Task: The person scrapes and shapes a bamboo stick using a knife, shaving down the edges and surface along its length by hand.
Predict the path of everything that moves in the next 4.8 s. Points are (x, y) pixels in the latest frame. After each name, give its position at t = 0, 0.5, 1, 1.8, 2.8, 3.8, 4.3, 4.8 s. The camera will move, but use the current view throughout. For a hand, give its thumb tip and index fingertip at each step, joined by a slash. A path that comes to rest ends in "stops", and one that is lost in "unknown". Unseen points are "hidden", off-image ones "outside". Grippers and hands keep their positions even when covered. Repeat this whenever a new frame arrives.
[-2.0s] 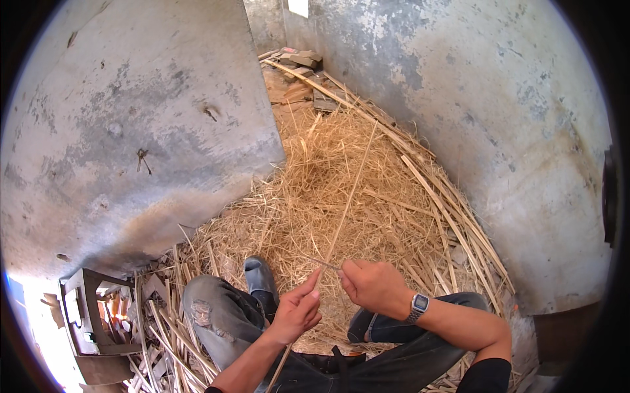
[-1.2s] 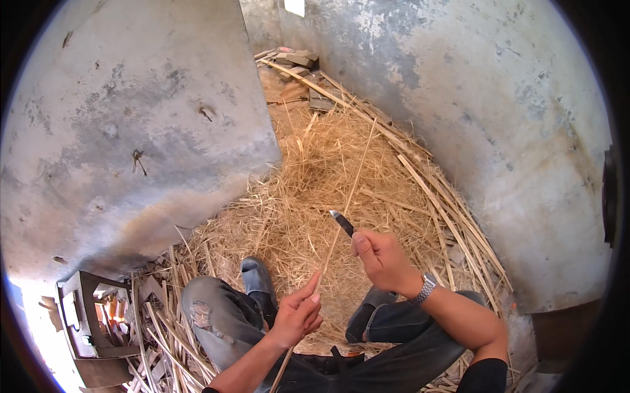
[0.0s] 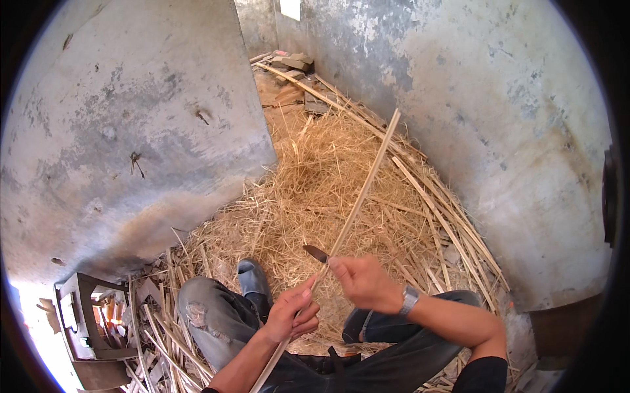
long bamboo strip: (338, 244) (341, 231) (346, 242) (333, 244) (328, 244) (328, 241) (331, 249) (346, 247)
small knife with pink handle: (327, 259) (347, 249) (341, 267) (390, 208) (328, 271) (332, 254) (338, 265) (372, 194)
left hand: (305, 293)/(323, 275) (303, 295)/(319, 275) (317, 301)/(323, 277) (307, 296)/(319, 277) (298, 288)/(315, 269) (304, 286)/(315, 269) (309, 294)/(321, 275) (323, 313)/(323, 286)
right hand: (337, 255)/(342, 268) (334, 259)/(341, 276) (329, 281)/(346, 285) (366, 227)/(372, 228) (330, 280)/(339, 276) (334, 267)/(337, 262) (339, 268)/(336, 260) (376, 200)/(383, 212)

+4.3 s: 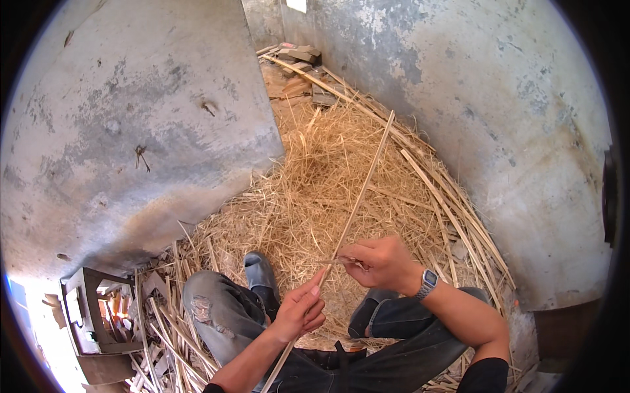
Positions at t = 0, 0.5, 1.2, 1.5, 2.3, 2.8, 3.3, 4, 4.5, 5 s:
long bamboo strip: (339, 244) (354, 242) (337, 229) (342, 233) (349, 238) (338, 243) (331, 237) (346, 233) (333, 234) (337, 240)
small knife with pink handle: (346, 260) (381, 188) (326, 261) (362, 211) (384, 181) (349, 230) (325, 264) (345, 257) (370, 214) (361, 211)
left hand: (316, 289)/(328, 270) (330, 308)/(330, 281) (319, 297)/(319, 270) (321, 300)/(323, 271) (317, 303)/(330, 279) (316, 295)/(328, 272) (303, 286)/(324, 271) (328, 299)/(324, 269) (309, 294)/(316, 269) (319, 301)/(318, 274)
right hand: (347, 263)/(344, 254) (386, 194)/(392, 206) (336, 262)/(348, 267) (360, 223)/(369, 234) (382, 189)/(389, 206) (349, 236)/(360, 248) (332, 262)/(340, 279) (330, 272)/(348, 272) (364, 224)/(370, 227) (367, 215)/(376, 225)

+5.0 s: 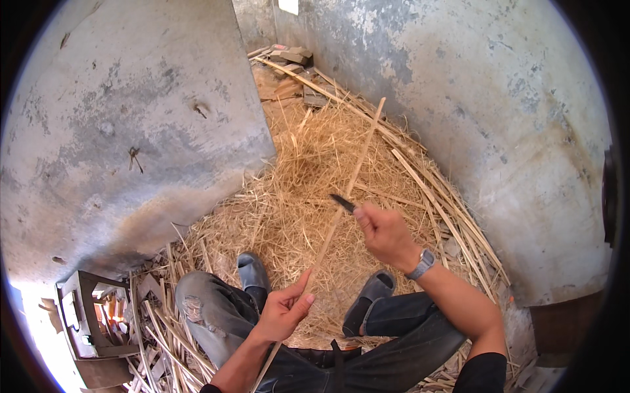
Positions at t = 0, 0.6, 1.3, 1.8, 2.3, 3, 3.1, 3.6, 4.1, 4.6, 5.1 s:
long bamboo strip: (329, 238) (331, 233) (331, 228) (335, 231) (298, 224) (342, 237) (332, 239) (328, 231) (329, 234) (342, 220) (340, 228)
small knife with pink handle: (352, 208) (347, 215) (329, 248) (340, 255) (356, 219) (364, 193) (341, 230) (345, 215) (322, 260) (344, 243) (345, 257)
left hand: (312, 298)/(311, 272) (313, 299)/(311, 270) (309, 294)/(312, 267) (316, 292)/(313, 265) (272, 276)/(293, 259) (299, 290)/(325, 278) (298, 286)/(323, 274) (292, 281)/(318, 266) (290, 281)/(316, 267) (306, 285)/(319, 264) (299, 289)/(319, 270)
right hand: (358, 212)/(367, 222) (351, 222)/(362, 234) (331, 256)/(341, 275) (328, 269)/(338, 271) (353, 234)/(355, 237) (363, 205)/(372, 219) (351, 228)/(361, 240) (342, 234)/(351, 245) (326, 266)/(338, 280) (328, 262)/(335, 260) (335, 283)/(339, 279)

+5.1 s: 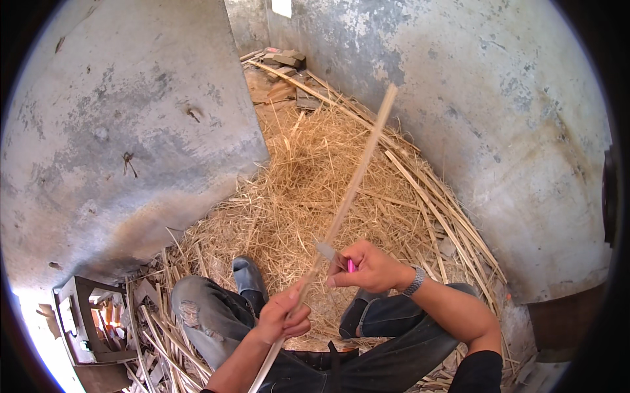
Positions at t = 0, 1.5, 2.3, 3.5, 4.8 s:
long bamboo strip: (333, 231) (322, 230) (318, 243) (334, 242) (321, 233)
small knife with pink handle: (338, 259) (312, 248) (337, 243) (380, 177) (341, 215)
left hand: (293, 292)/(312, 273) (288, 285)/(309, 267) (293, 290)/(307, 267) (304, 304)/(313, 277) (300, 306)/(301, 274)
right hand: (329, 286)/(332, 282) (336, 249)/(321, 230) (332, 256)/(331, 226) (386, 187)/(383, 165) (357, 226)/(348, 204)

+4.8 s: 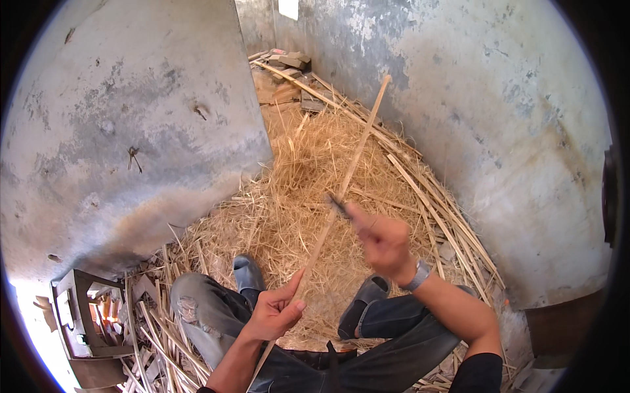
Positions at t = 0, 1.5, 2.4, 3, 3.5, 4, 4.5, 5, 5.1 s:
long bamboo strip: (325, 231) (322, 228) (337, 237) (342, 236) (330, 242) (332, 235) (332, 253) (330, 256) (343, 256)
small knife with pink handle: (345, 213) (315, 265) (336, 262) (360, 228) (348, 234) (332, 249) (372, 198) (410, 164) (437, 162)
left hand: (302, 303)/(304, 271) (303, 302)/(306, 266) (315, 301)/(314, 270) (299, 298)/(322, 281) (312, 296)/(318, 275) (306, 297)/(311, 275) (298, 313)/(304, 290) (291, 320)/(298, 298) (295, 323)/(303, 301)
right hand: (360, 225)/(352, 203) (333, 265)/(322, 247) (329, 276)/(338, 273) (339, 250)/(347, 238) (348, 238)/(346, 236) (335, 258)/(348, 256) (369, 213)/(377, 221) (406, 174)/(410, 187) (432, 161)/(431, 176)

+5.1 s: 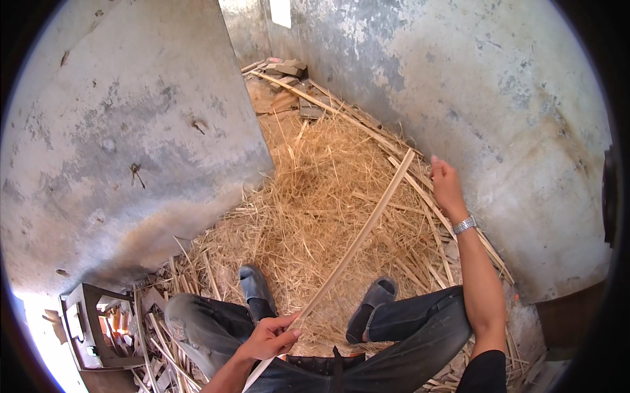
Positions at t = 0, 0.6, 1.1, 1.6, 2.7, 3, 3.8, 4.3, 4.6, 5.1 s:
long bamboo strip: (343, 263) (333, 273) (307, 287) (305, 289) (309, 288) (305, 290) stops
small knife with pink handle: (432, 163) (376, 215) (309, 302) (361, 203) (379, 197) (346, 229) (349, 227) (355, 224) (326, 265) (400, 180)
left hand: (298, 331)/(304, 309) (312, 320)/(321, 294) (304, 306)/(307, 289) (299, 312)/(301, 294) (299, 311)/(312, 306) (299, 312)/(308, 299) unknown
right hand: (426, 163)/(427, 177) (360, 212)/(366, 216) (312, 308)/(327, 303) (363, 210)/(373, 218) (380, 199)/(389, 216) (348, 233)/(363, 245) (348, 234)/(364, 244) (351, 229)/(367, 241) (329, 267)/(346, 271) (397, 187)/(397, 201)

